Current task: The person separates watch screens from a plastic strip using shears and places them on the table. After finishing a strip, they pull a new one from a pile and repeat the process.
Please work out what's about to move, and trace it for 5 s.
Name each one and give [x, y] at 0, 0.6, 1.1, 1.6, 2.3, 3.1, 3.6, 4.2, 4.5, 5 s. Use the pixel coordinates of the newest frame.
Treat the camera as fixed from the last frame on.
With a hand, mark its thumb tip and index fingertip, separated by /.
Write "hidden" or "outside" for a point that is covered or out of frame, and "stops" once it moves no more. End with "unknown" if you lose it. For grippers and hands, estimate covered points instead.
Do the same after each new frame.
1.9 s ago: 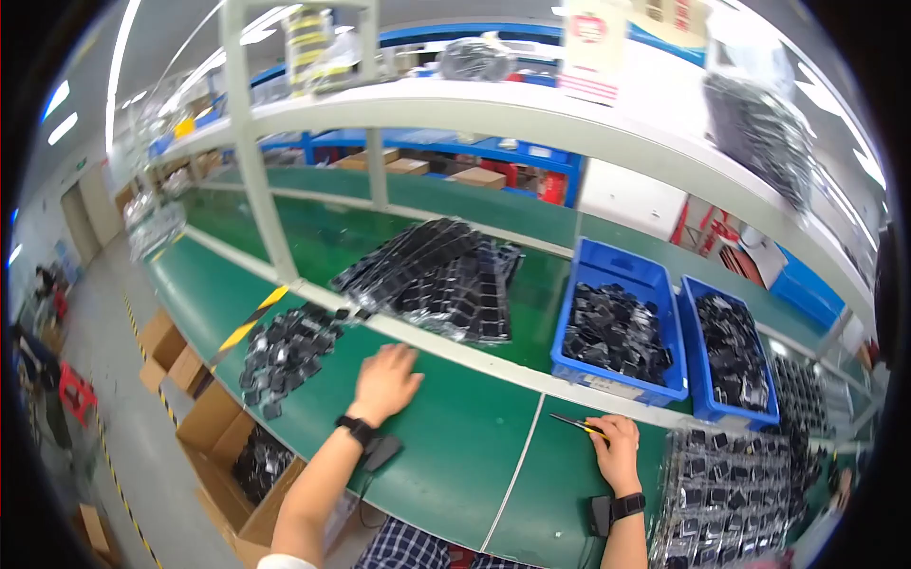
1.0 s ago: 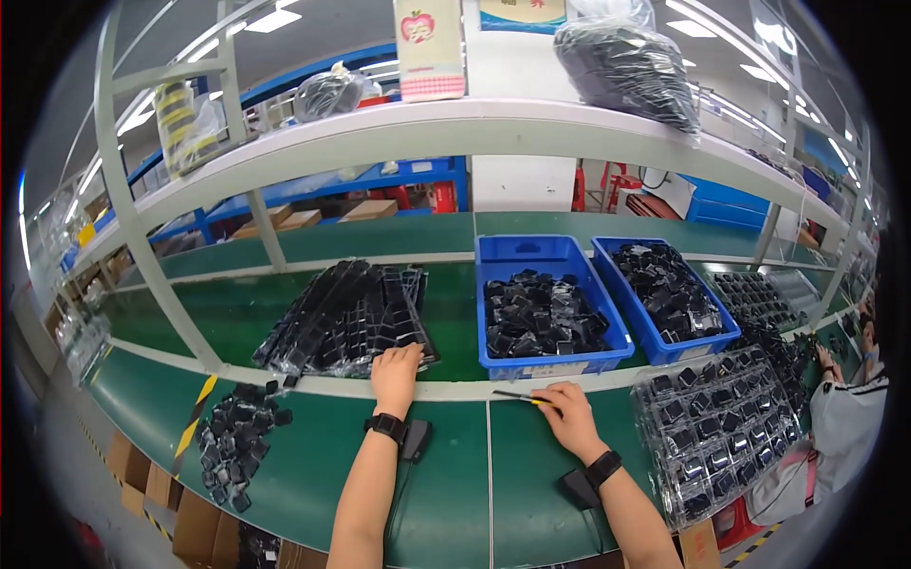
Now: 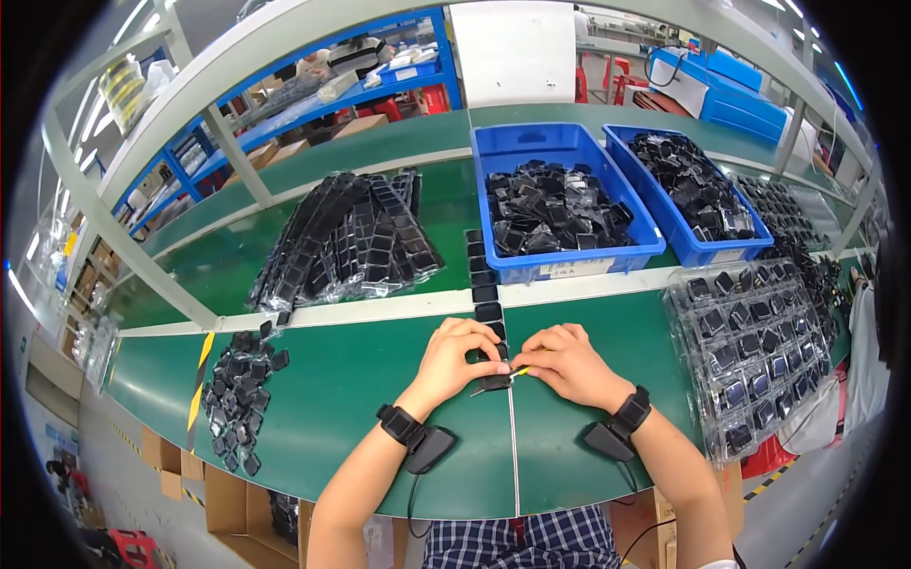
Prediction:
yellow-handled shears: [515, 373] [525, 352] [516, 358] [522, 362] [520, 368] [522, 347] [516, 351] [536, 340] [524, 338] [519, 349]
black watch screen: hidden hidden hidden hidden hidden [498, 372] [491, 354] [453, 350] [452, 355] hidden
left hand: [500, 371]/[491, 358] [483, 379]/[476, 341] [489, 357]/[483, 349] [490, 358]/[483, 353] [492, 361]/[483, 354] [486, 382]/[488, 349] [484, 348]/[477, 342] [449, 342]/[447, 335] [482, 368]/[482, 336] [487, 348]/[482, 339]
right hand: [530, 374]/[517, 367] [548, 358]/[533, 346] [529, 363]/[516, 350] [535, 366]/[522, 358] [534, 371]/[519, 363] [542, 347]/[529, 338] [530, 354]/[518, 345] [557, 345]/[544, 334] [547, 344]/[534, 334] [534, 353]/[522, 343]

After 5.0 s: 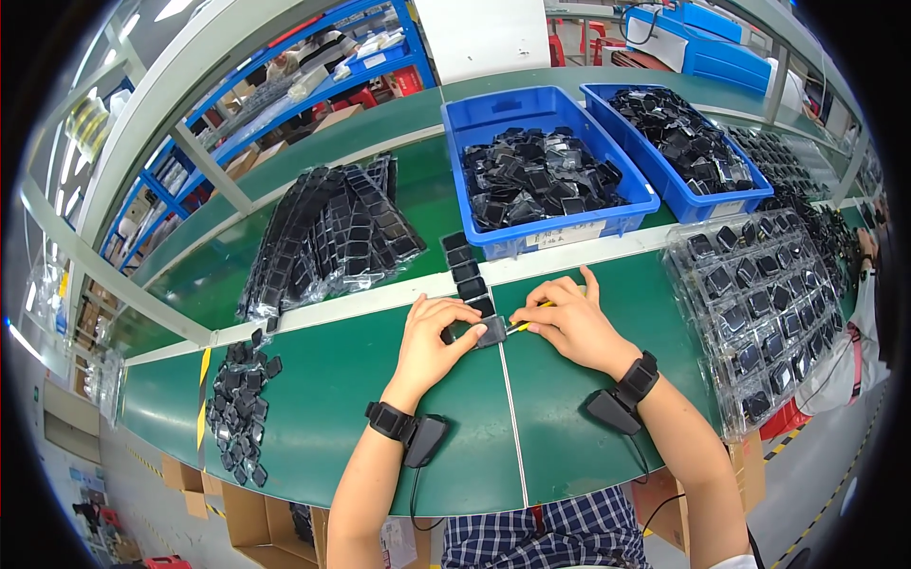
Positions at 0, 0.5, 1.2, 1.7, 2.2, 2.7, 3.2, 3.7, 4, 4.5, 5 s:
yellow-handled shears: [515, 329] [533, 332] [519, 330] [508, 340] [525, 317] [520, 336] [509, 338] [517, 323] [515, 323] [515, 336] [533, 323]
plastic strip of watch screens: [470, 283] [465, 276] [478, 299] [469, 303] [466, 305] [478, 309] [482, 309] [481, 315] [481, 315] [479, 311] [478, 319]
black watch screen: hidden hidden [496, 347] [484, 346] [445, 338] hidden hidden hidden hidden hidden hidden
black watch screen: hidden hidden hidden hidden [476, 346] [495, 343] [485, 347] [442, 340] [446, 343] hidden hidden
black watch screen: hidden hidden hidden hidden hidden hidden hidden [485, 349] [485, 349] [488, 340] [470, 324]
left hand: [481, 331]/[474, 323] [469, 322]/[464, 320] [484, 359]/[480, 327] [480, 339]/[474, 332] [443, 330]/[437, 318] [480, 357]/[477, 329] [479, 338]/[472, 332] [439, 333]/[434, 320] [480, 359]/[474, 313] [479, 335]/[472, 328] [458, 322]/[452, 319]
right hand: [531, 331]/[517, 323] [553, 321]/[539, 315] [545, 328]/[531, 318] [526, 342]/[510, 334] [554, 320]/[540, 310] [541, 336]/[524, 326] [527, 337]/[510, 330] [548, 325]/[532, 314] [542, 327]/[525, 316] [530, 337]/[516, 329] [560, 320]/[544, 311]

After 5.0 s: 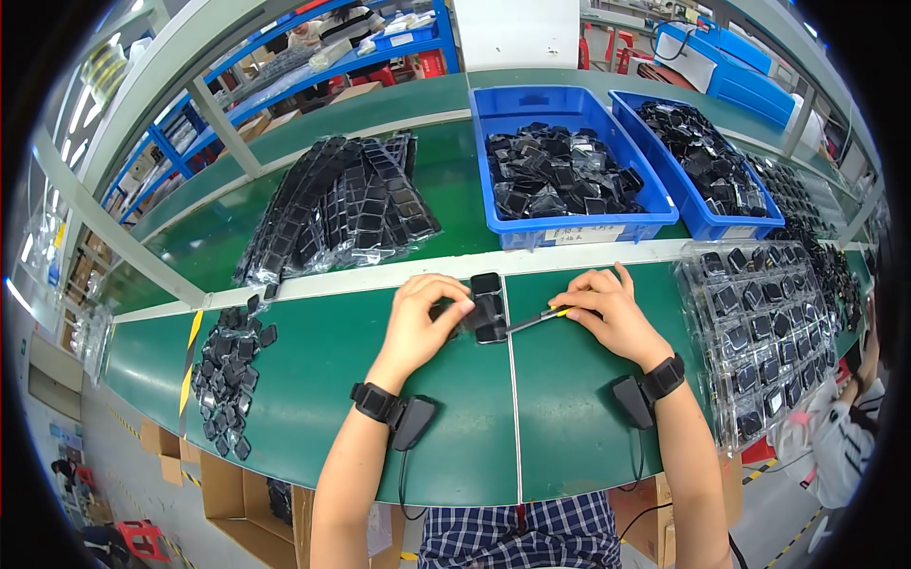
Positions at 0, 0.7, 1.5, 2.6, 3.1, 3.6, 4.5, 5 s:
yellow-handled shears: [541, 317] [529, 327] [537, 328] [523, 324] [526, 327] [519, 334] [543, 305] [556, 289]
plastic strip of watch screens: [488, 307] [494, 312] [499, 318] [500, 323] [495, 328] [494, 333] hidden hidden
left hand: [467, 308]/[462, 304] [487, 337]/[483, 316] [491, 327]/[482, 322] [492, 347]/[489, 320] [489, 325]/[488, 316] [488, 326]/[486, 320] [386, 308]/[380, 297] [434, 245]/[428, 221]
right hand: [568, 318]/[554, 307] [549, 333]/[532, 323] [554, 330]/[539, 321] [555, 325]/[537, 312] [549, 328]/[529, 320] [542, 327]/[526, 320] unknown

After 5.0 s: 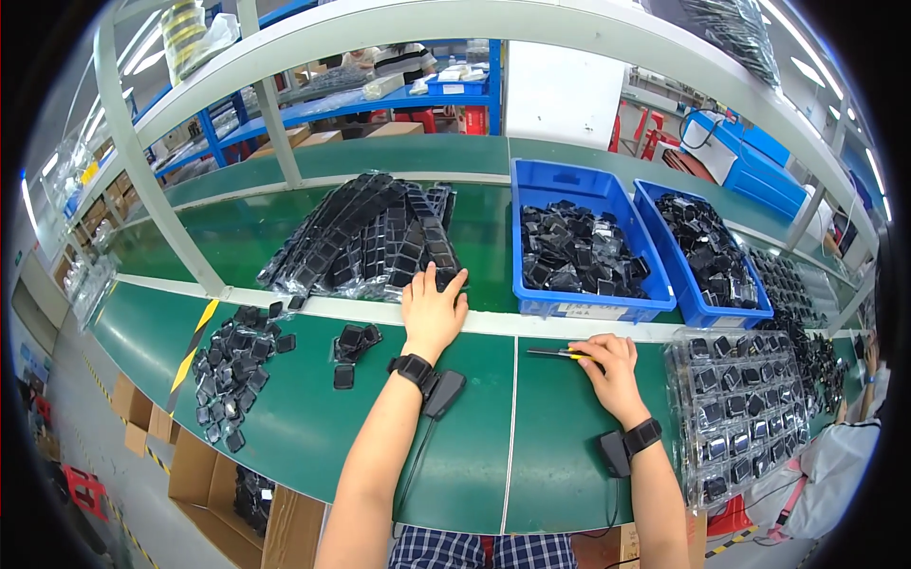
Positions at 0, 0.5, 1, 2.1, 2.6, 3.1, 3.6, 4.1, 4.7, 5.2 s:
yellow-handled shears: [558, 354] [556, 355] [561, 345] [536, 392] [532, 395] [550, 385] [530, 381] [530, 374] [538, 367] [534, 366]
plastic strip of watch screens: [433, 235] [443, 246] [474, 298] [502, 326] [503, 328] [503, 330] [502, 329] stops
plastic strip of watch screens: hidden hidden [466, 262] [468, 283] stops
black watch screen: hidden hidden hidden [519, 396] [513, 394] [483, 384] hidden hidden hidden hidden
black watch screen: hidden hidden hidden hidden hidden hidden [508, 393] [504, 374] [474, 371] hidden
left hand: [456, 296]/[456, 273] [459, 301]/[460, 288] [487, 363]/[484, 354] [506, 401]/[507, 389] [504, 388]/[498, 382] [481, 383]/[475, 370] [508, 409]/[512, 357] [503, 367]/[496, 360] [476, 365]/[473, 353] [508, 391]/[505, 354]
right hand: [582, 363]/[573, 349] [581, 364]/[573, 350] [583, 360]/[577, 345] [555, 397]/[541, 386] [549, 397]/[536, 388] [571, 388]/[559, 376] [555, 387]/[542, 372] [545, 380]/[533, 367] [562, 377]/[551, 363] [558, 375]/[547, 359]

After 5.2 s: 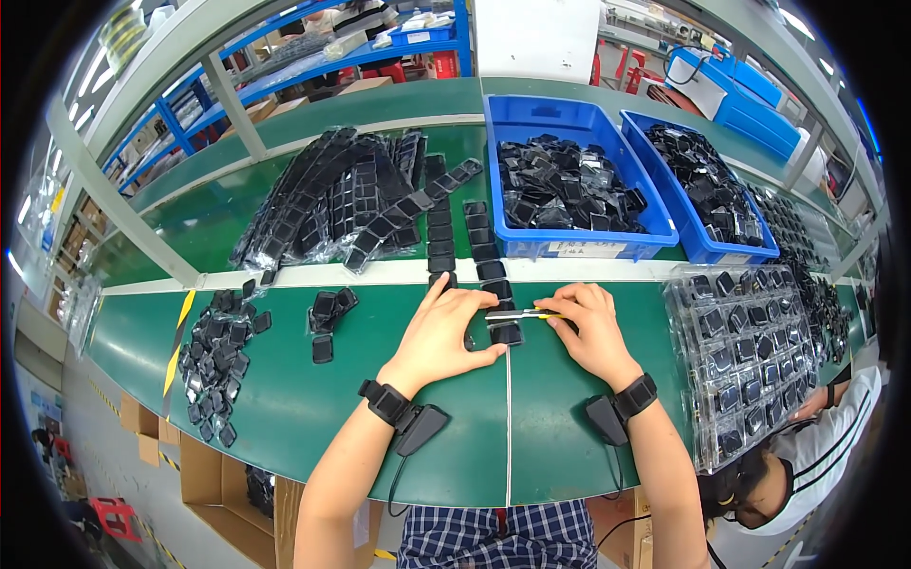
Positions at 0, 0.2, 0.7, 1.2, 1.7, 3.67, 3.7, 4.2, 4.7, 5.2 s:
yellow-handled shears: [527, 314] [530, 328] [527, 337] [538, 313] [528, 338] [523, 339] [524, 340] [547, 351] [523, 324] [527, 341]
plastic strip of watch screens: [490, 270] [489, 275] [487, 272] [491, 277] [491, 286] [487, 297] [483, 297] [478, 291] [486, 304] [498, 307]
black watch screen: [505, 334] [503, 332] [496, 334] [452, 336] hidden hidden hidden hidden hidden hidden
left hand: [499, 345]/[493, 304] [495, 336]/[491, 315] [491, 325]/[484, 316] [471, 335]/[466, 309] [496, 336]/[493, 321] [494, 337]/[486, 329] [493, 337]/[486, 329] [486, 332]/[477, 328] [481, 354]/[476, 326] [495, 342]/[488, 331]
right hand: [554, 323]/[540, 306] [548, 332]/[533, 318] [548, 335]/[531, 328] [565, 321]/[551, 307] [547, 339]/[530, 330] [539, 341]/[523, 332] [543, 341]/[527, 331] [568, 344]/[554, 334] [556, 331]/[541, 317] [544, 345]/[528, 335]

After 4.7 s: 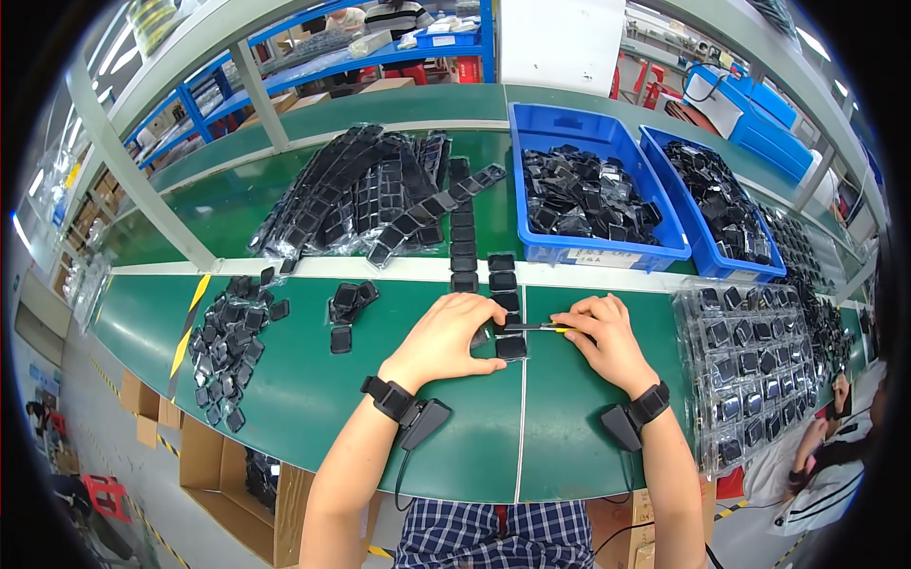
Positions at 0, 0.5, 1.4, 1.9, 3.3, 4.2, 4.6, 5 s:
yellow-handled shears: [538, 327] [541, 343] [554, 326] [540, 348] [542, 346] [547, 326] [536, 340] [539, 346]
plastic strip of watch screens: [505, 304] [516, 308] [504, 312] [507, 321] [514, 328] [507, 334] [514, 335] [509, 341]
black watch screen: [511, 347] [515, 345] [463, 330] hidden hidden hidden hidden hidden
black watch screen: hidden hidden [498, 343] [507, 346] [515, 343] [472, 333] hidden hidden
left hand: [498, 353]/[495, 325] [511, 342]/[505, 331] [470, 336]/[469, 313] [501, 344]/[499, 332] [510, 343]/[504, 330] [476, 326]/[468, 316] [504, 354]/[505, 329] [506, 336]/[502, 329]
right hand: [569, 336]/[556, 321] [558, 348]/[543, 337] [578, 335]/[566, 320] [559, 352]/[542, 340] [560, 350]/[546, 340] [578, 332]/[563, 319] [562, 347]/[546, 333] [558, 349]/[541, 339]

